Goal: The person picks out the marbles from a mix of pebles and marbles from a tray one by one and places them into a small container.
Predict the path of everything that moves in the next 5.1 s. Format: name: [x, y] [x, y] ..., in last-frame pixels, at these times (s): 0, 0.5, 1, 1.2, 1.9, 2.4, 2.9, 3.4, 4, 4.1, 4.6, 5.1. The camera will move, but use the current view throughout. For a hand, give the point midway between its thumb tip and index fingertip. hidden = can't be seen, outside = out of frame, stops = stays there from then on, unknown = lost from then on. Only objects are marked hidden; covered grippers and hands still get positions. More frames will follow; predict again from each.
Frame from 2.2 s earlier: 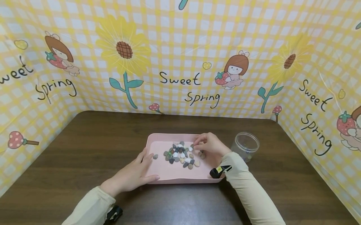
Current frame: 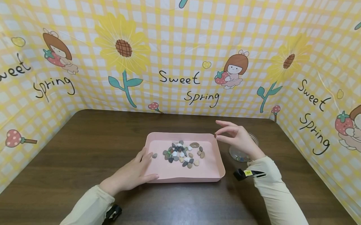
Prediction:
dark red marble: [215, 136] [227, 136] [236, 137] [241, 137] hidden hidden hidden hidden hidden hidden hidden hidden
right hand: [210, 136] [221, 135] [231, 137] [236, 136] [244, 138] [244, 134] [225, 128] [201, 129] [187, 133] [185, 133] [180, 141] [179, 146]

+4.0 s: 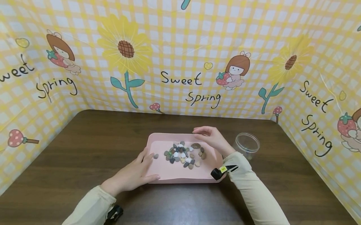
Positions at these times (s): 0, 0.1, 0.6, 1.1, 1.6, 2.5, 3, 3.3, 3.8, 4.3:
dark glass marble: hidden hidden hidden hidden [186, 151] [186, 147] [188, 145] [189, 144] [192, 141] [198, 140]
right hand: [188, 134] [187, 134] [182, 141] [181, 146] [181, 150] [180, 145] [182, 143] [183, 142] [187, 140] [192, 139]

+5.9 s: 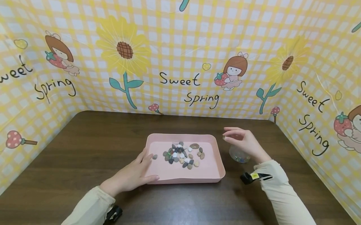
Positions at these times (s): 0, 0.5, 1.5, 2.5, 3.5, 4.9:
dark glass marble: [223, 137] [237, 136] hidden hidden hidden hidden
right hand: [217, 136] [231, 134] [243, 137] [231, 127] [186, 133] [174, 149]

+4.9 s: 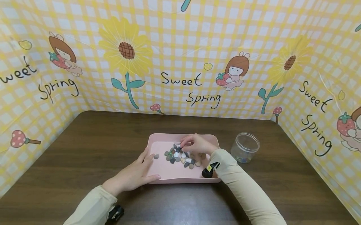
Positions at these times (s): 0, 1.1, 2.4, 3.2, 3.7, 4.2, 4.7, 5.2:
dark glass marble: hidden [180, 153] [183, 146] [187, 143] [193, 141] [201, 139] [212, 137] [224, 137]
right hand: [176, 149] [175, 151] [177, 146] [182, 142] [188, 140] [196, 139] [207, 138] [218, 136]

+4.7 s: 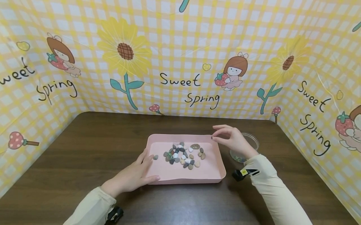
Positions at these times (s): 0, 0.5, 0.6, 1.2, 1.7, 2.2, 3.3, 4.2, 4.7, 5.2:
dark glass marble: [212, 137] [223, 137] [225, 137] [232, 138] [238, 138] [242, 140] hidden hidden hidden hidden
right hand: [206, 138] [217, 136] [219, 136] [227, 137] [232, 137] [236, 138] [234, 136] [199, 135] [182, 137] [172, 143]

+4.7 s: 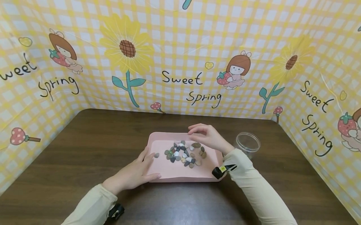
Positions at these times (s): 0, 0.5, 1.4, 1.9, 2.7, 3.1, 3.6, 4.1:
green glass marble: [171, 153] [171, 153] [171, 153] [171, 154] [173, 151] [175, 147] [180, 143] [184, 141]
right hand: [183, 136] [173, 141] [167, 153] [166, 155] [168, 151] [170, 146] [175, 143] [179, 140]

